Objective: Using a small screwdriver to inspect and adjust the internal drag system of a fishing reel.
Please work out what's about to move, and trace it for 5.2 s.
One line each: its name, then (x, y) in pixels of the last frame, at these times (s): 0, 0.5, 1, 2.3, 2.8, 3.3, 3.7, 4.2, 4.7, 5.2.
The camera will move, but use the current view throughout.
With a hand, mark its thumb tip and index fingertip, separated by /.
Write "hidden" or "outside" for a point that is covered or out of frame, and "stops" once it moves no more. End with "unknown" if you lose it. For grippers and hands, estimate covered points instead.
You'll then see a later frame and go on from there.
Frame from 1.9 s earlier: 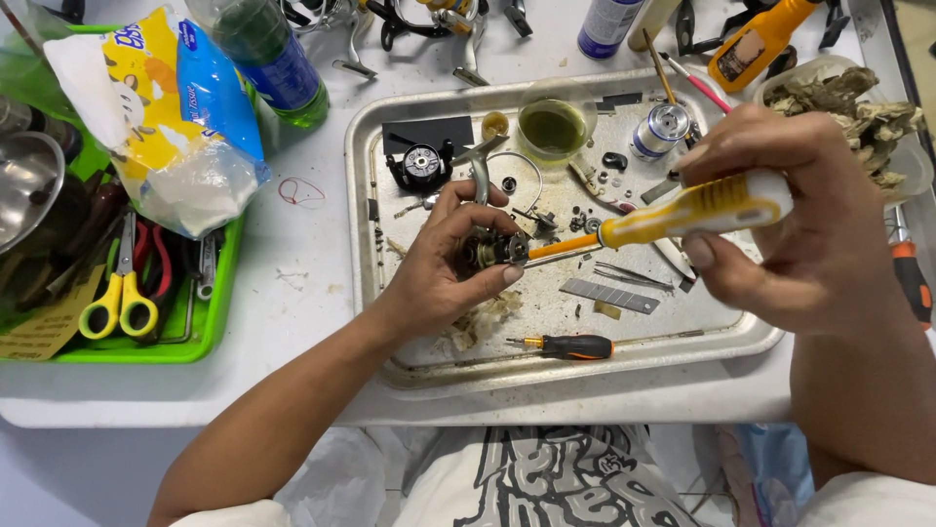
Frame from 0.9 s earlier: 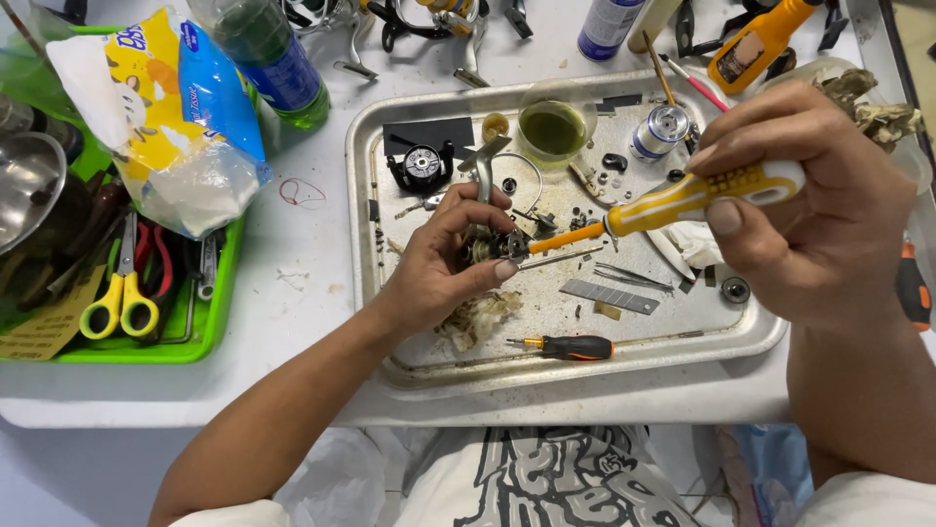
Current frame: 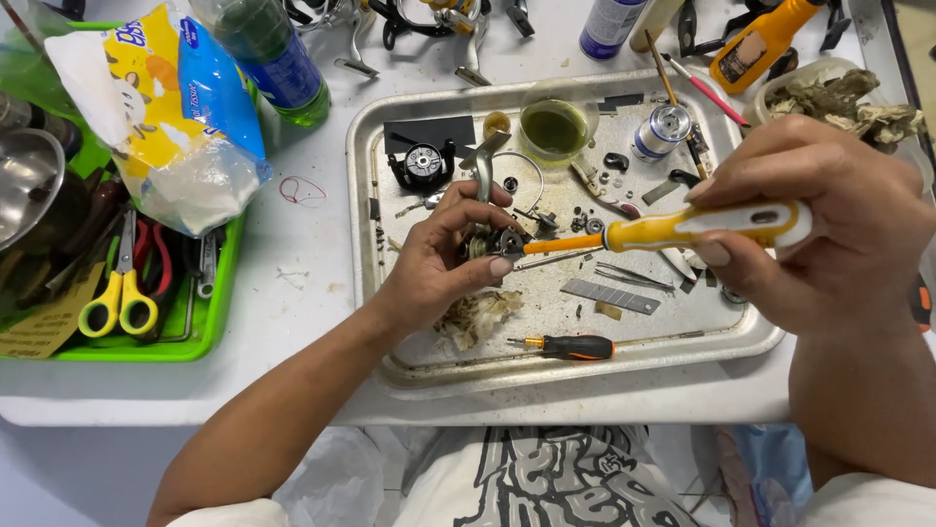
yellow and white screwdriver: (673, 231) (669, 242) (658, 255) (683, 230) (680, 239) (681, 235) (672, 237) (672, 243) (679, 214) (659, 218)
small round metal bearing cover: (509, 242) (501, 233) (498, 228) (514, 251) (519, 259) (516, 255) (514, 249) (512, 243) (512, 236) (516, 245)
left hand: (506, 266)/(513, 230) (497, 256)/(505, 223) (492, 250)/(498, 218) (510, 276)/(519, 242) (513, 282)/(523, 246) (510, 274)/(520, 243) (507, 266)/(519, 238) (502, 261)/(520, 235) (499, 254)/(516, 230) (504, 261)/(525, 239)
right hand: (697, 238)/(709, 184) (694, 257)/(712, 202) (660, 280)/(700, 231) (694, 218)/(723, 191) (717, 232)/(711, 198) (713, 252)/(711, 181) (709, 261)/(728, 209) (700, 248)/(737, 193) (713, 236)/(806, 152) (691, 243)/(769, 167)

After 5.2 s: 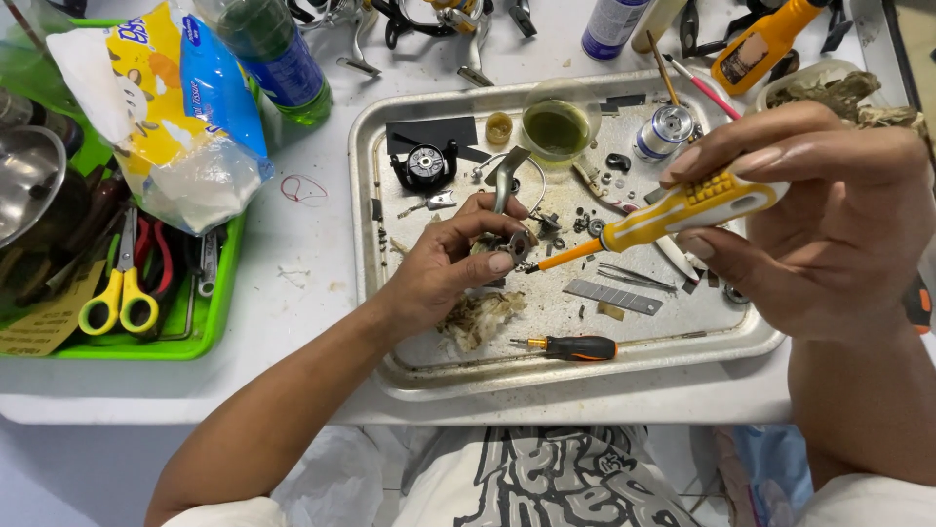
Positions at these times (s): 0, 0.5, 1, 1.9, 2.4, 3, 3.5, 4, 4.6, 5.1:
yellow and white screwdriver: (661, 218) (632, 234) (601, 250) (593, 258) (609, 235) (604, 237) (601, 249) (604, 249) (608, 248) (555, 291)
fishing reel body with silver foot: (497, 243) (500, 251) (502, 255) (505, 259) (493, 258) (482, 260) (475, 263) (466, 262) (469, 251) (445, 216)
small round metal bearing cover: (518, 244) (521, 252) (524, 257) (530, 268) (540, 250) (536, 253) (533, 261) (531, 285) (538, 267) (513, 318)
left hand: (506, 260)/(527, 239) (508, 269)/(530, 244) (508, 272)/(529, 249) (516, 274)/(537, 263) (529, 283)/(523, 260) (529, 272)/(521, 251) (527, 268)/(523, 244) (517, 284)/(498, 245) (525, 281)/(500, 233) (442, 195)/(447, 177)
right hand: (692, 243)/(771, 167) (653, 255)/(703, 202) (544, 282)/(545, 234) (535, 282)/(547, 262) (546, 261)/(562, 247) (543, 265)/(552, 248) (544, 272)/(549, 256) (544, 294)/(548, 297) (554, 274)/(560, 261) (522, 320)/(520, 317)

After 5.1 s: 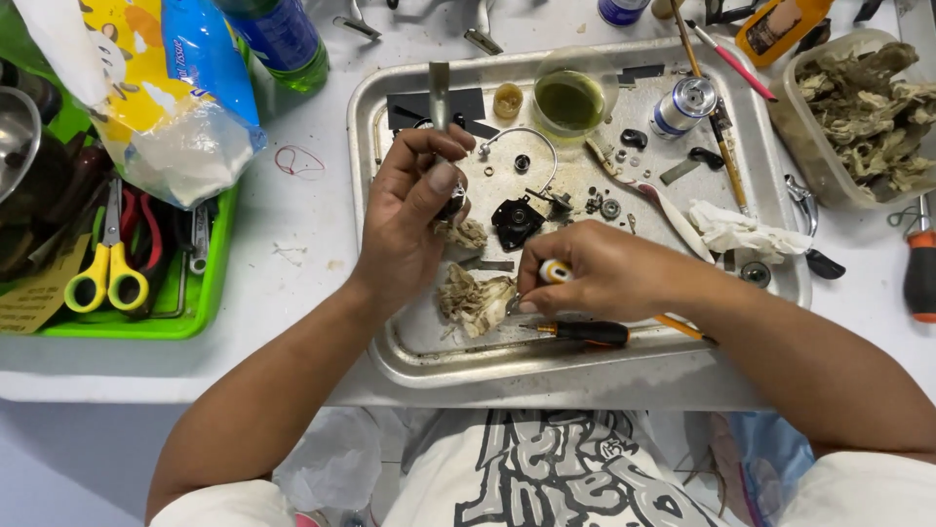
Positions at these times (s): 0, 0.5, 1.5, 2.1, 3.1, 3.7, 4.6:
yellow and white screwdriver: (562, 274) (586, 256) (647, 213) (620, 191) (596, 248) (599, 252) hidden
fishing reel body with silver foot: (448, 193) (453, 210) (436, 224) (469, 221) (505, 218) (510, 227) (498, 211)
small round metal bearing cover: (518, 303) (496, 335) (483, 323) stops
left hand: (445, 170)/(451, 151) (405, 146)/(478, 146) (392, 200)/(466, 229) (430, 238)/(495, 231) (505, 244)/(524, 200) (504, 253)/(527, 215) (474, 201)/(513, 211)
right hand: (526, 303)/(524, 300) (512, 339)/(504, 328) (623, 118)/(599, 144) (549, 194)/(572, 123) (533, 238)/(536, 213) (542, 236)/(542, 222) (587, 195)/(576, 199)

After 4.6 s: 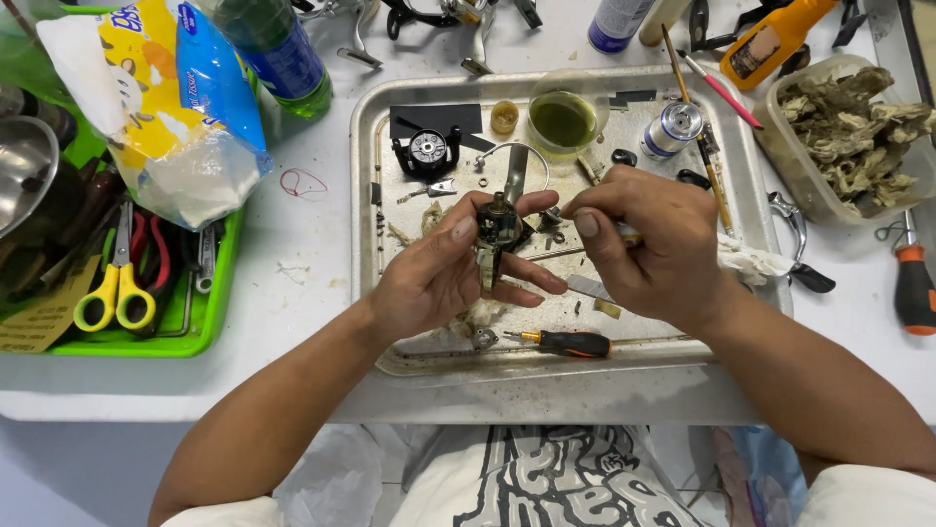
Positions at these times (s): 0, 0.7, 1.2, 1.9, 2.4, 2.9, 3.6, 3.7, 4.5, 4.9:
yellow and white screwdriver: hidden (603, 245) (590, 255) stops
fishing reel body with silver foot: (496, 230) (502, 234) (504, 247) (506, 246) (506, 247) (506, 248) (510, 246) (509, 247) (501, 254) (504, 253)
left hand: (473, 221)/(510, 230) (482, 247)/(514, 219) (490, 265)/(519, 233) (498, 273)/(519, 234) (500, 273)/(515, 231) (498, 273)/(521, 232) (493, 268)/(520, 235) (493, 268)/(521, 238) (504, 287)/(511, 237) (512, 282)/(511, 236)
right hand: (579, 215)/(571, 219) (539, 241)/(543, 216) (534, 254)/(535, 228) (530, 249)/(532, 222) (532, 250)/(533, 224) (532, 251)/(531, 227) (535, 255)/(532, 226) (536, 257)/(533, 226) (531, 256)/(528, 225) (534, 247)/(527, 223)

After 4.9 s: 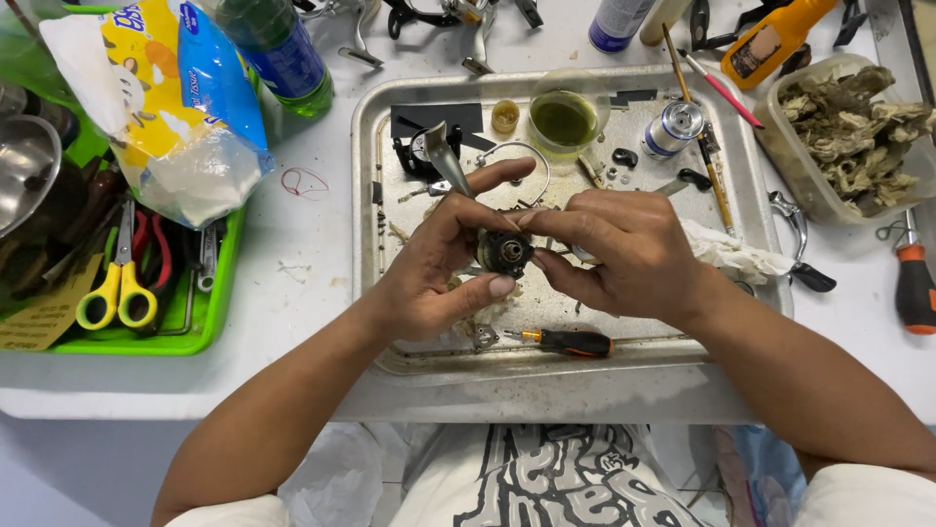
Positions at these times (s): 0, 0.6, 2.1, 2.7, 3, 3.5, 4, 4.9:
yellow and white screwdriver: (584, 253) (605, 236) (606, 271) (602, 315) stops
fishing reel body with silver foot: (503, 250) (486, 222) (453, 184) (478, 197) (489, 204) (501, 212) (504, 217) (505, 225)
metal tweezers: hidden hidden hidden (616, 268) (622, 265) (593, 253) (548, 233) (537, 244)
left hand: (510, 280)/(509, 233) (481, 245)/(510, 199) (450, 201)/(477, 170) (470, 209)/(505, 178) (476, 218)/(511, 185) (500, 235)/(526, 184) (490, 227)/(528, 185) (500, 248)/(520, 216)
right hand: (533, 245)/(526, 221) (569, 228)/(546, 206) (640, 272)/(618, 255) (630, 284)/(632, 257) (624, 277)/(633, 253) (603, 201)/(581, 183) (563, 238)/(556, 205) (549, 249)/(547, 226)

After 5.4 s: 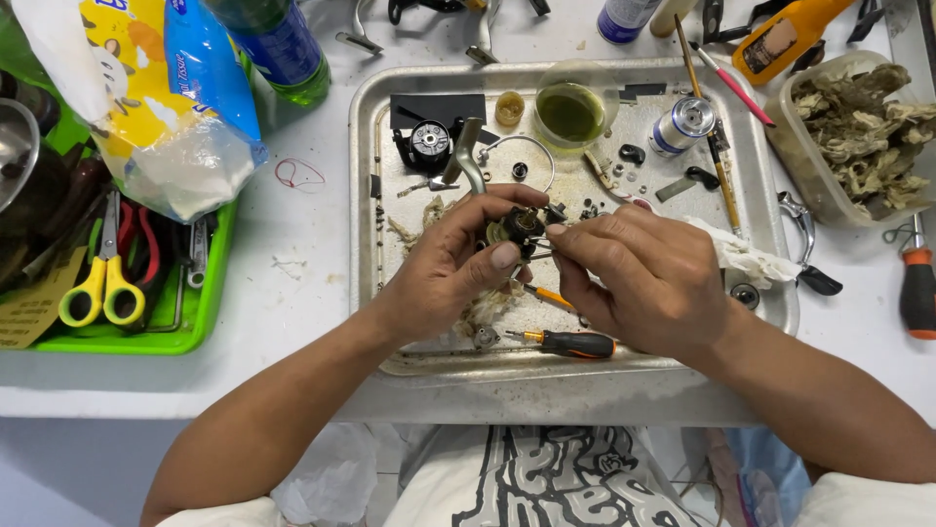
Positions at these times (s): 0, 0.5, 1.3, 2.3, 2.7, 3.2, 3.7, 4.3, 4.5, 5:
fishing reel body with silver foot: (513, 230) (514, 235) (508, 248) (500, 252) (501, 247) stops
metal tweezers: (544, 250) (545, 252) (542, 264) (541, 270) (543, 267) (540, 259) (541, 262) (538, 262) (538, 262) (533, 273)
left hand: (513, 248)/(530, 222) (517, 249)/(536, 233) (519, 258)/(536, 244) (510, 269)/(526, 255) (508, 260)/(524, 248) (504, 262)/(522, 235) (515, 263)/(528, 232) (514, 269)/(526, 232) (516, 269)/(528, 230) (507, 263)/(527, 234)
right hand: (555, 251)/(556, 236) (558, 249)/(554, 236) (548, 264)/(542, 254) (544, 275)/(540, 264) (552, 273)/(543, 254) (546, 270)/(542, 247) (546, 265)/(539, 247) (549, 262)/(543, 248) (549, 259)/(544, 252) (554, 262)/(542, 263)

